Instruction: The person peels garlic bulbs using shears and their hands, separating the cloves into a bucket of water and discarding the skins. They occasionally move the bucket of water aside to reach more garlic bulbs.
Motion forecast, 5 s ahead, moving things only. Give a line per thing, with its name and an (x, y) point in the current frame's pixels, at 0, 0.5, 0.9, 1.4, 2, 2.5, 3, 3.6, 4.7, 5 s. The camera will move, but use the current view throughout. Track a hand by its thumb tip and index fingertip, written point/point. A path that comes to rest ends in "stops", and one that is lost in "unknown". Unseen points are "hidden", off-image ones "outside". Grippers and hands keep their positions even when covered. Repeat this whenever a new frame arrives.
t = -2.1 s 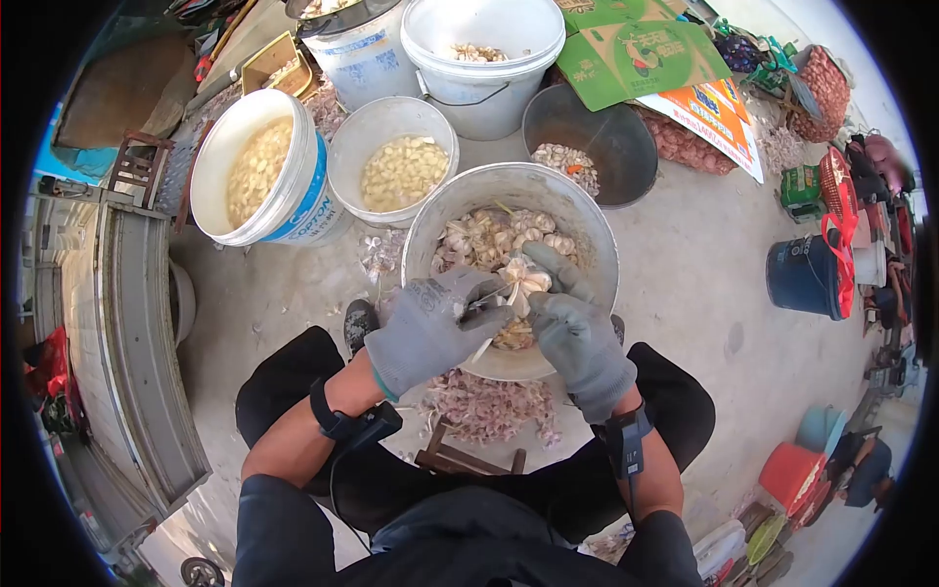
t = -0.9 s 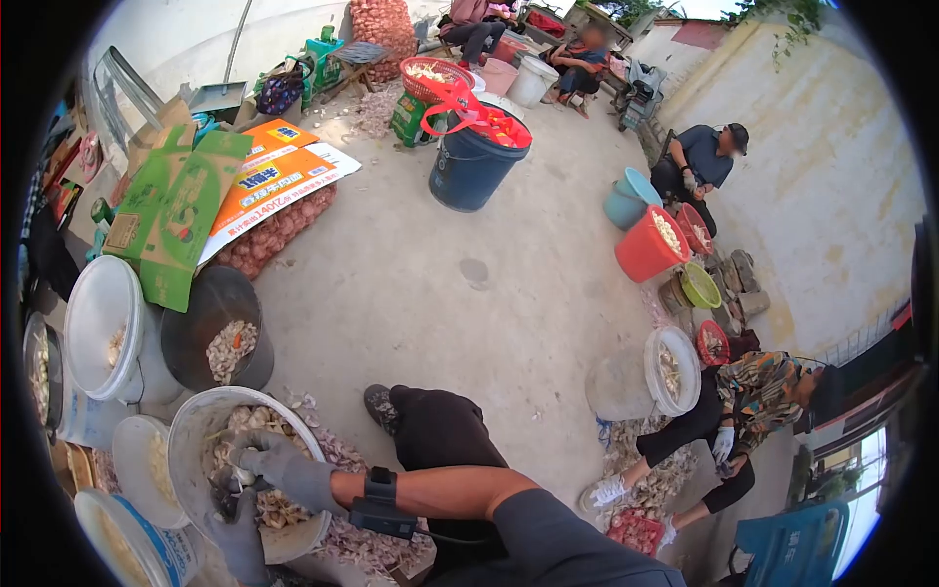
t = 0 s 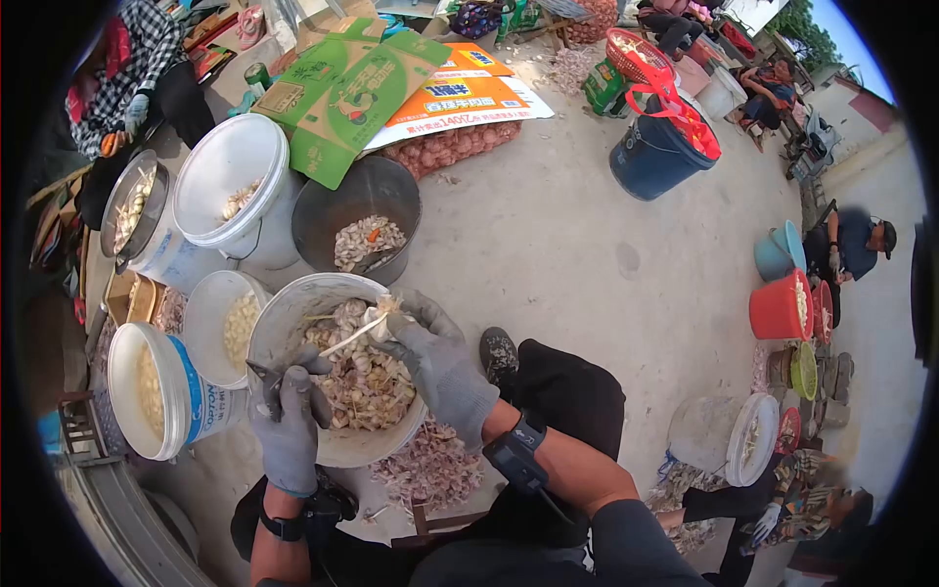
small metal knife: (270, 386) (326, 382) (326, 384) (328, 385) (280, 371) (259, 378) (290, 386) (320, 403) (325, 409) (326, 409)
garlic bulb with stalk: (384, 318) (344, 349) (341, 358) (347, 363) (341, 363) (315, 369) (332, 371) (334, 385) (337, 398) (336, 399)
left hand: (293, 365)/(307, 350) (355, 377)/(333, 360) (359, 381)/(329, 357) (349, 381)/(332, 360) (304, 363)/(325, 360) (283, 367)/(303, 353) (323, 381)/(319, 370) (340, 413)/(314, 363) (348, 424)/(321, 377) (350, 423)/(324, 380)
right hand: (395, 320)/(392, 299) (364, 342)/(359, 323) (351, 340)/(351, 333) (357, 351)/(354, 339) (367, 347)/(347, 346) (342, 370)/(335, 355) (335, 375)/(328, 351) (339, 395)/(328, 381) (339, 406)/(325, 395) (338, 406)/(325, 395)

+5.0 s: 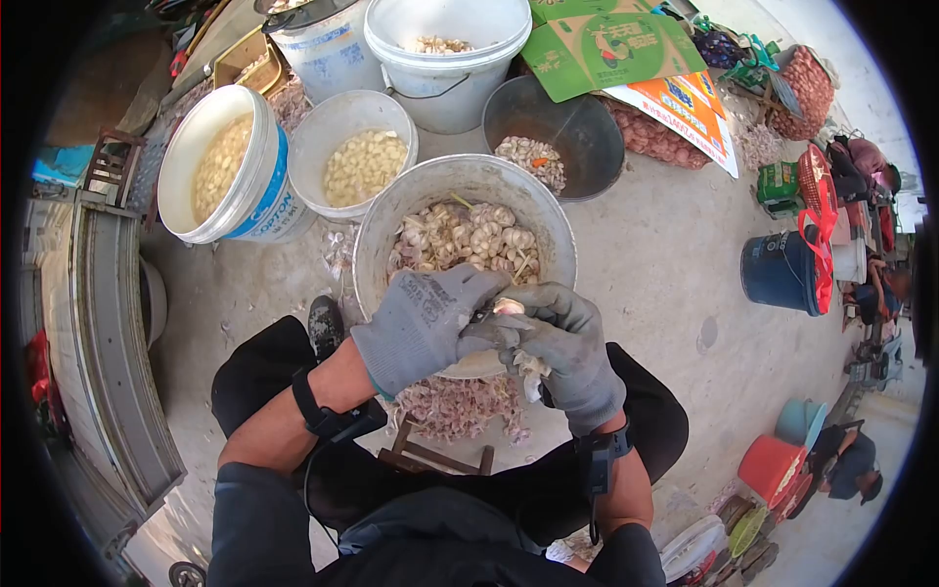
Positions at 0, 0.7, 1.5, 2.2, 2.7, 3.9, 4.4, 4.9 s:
small metal knife: (481, 311) (485, 312) (481, 316) (478, 321) (449, 295) (449, 280) (433, 271) (437, 276)
garlic bulb with stalk: (509, 310) (511, 311) (496, 308) (501, 322) (505, 319) (493, 308) stops
left hand: (502, 342)/(498, 281) (509, 334)/(497, 297) (488, 323)/(479, 307) (493, 340)/(487, 303) (469, 301)/(482, 272) (473, 313)/(469, 315) (461, 289)/(464, 295) (465, 299)/(472, 304)
right hand: (518, 322)/(503, 300) (517, 327)/(505, 302) (500, 324)/(493, 309) (496, 337)/(493, 317) (508, 331)/(496, 299) (496, 324)/(490, 289) (494, 317)/(483, 287) (488, 325)/(482, 290)

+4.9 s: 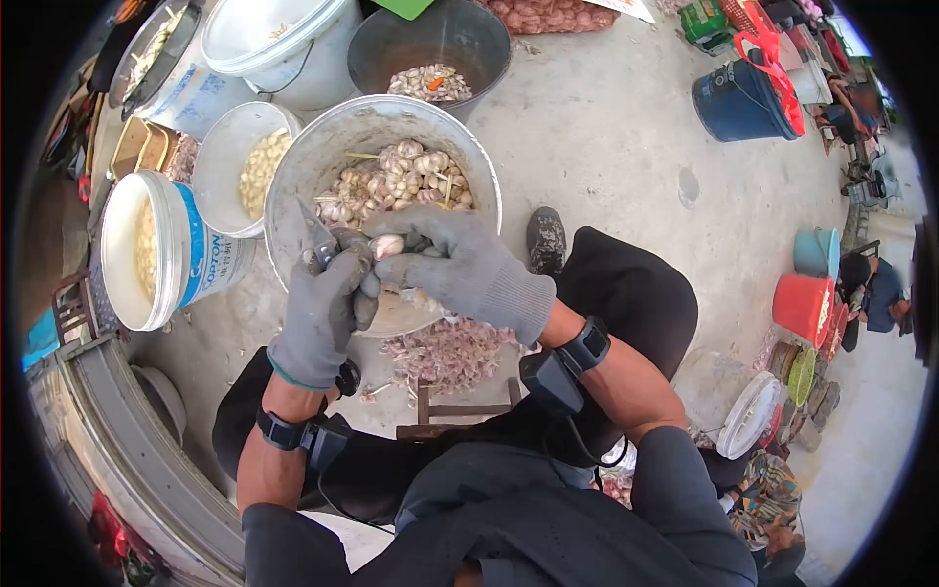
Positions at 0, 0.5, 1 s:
small metal knife: (321, 242) (273, 250) (356, 321)
left hand: (358, 251)/(372, 252) (328, 261)/(337, 263) (389, 334)/(398, 329)

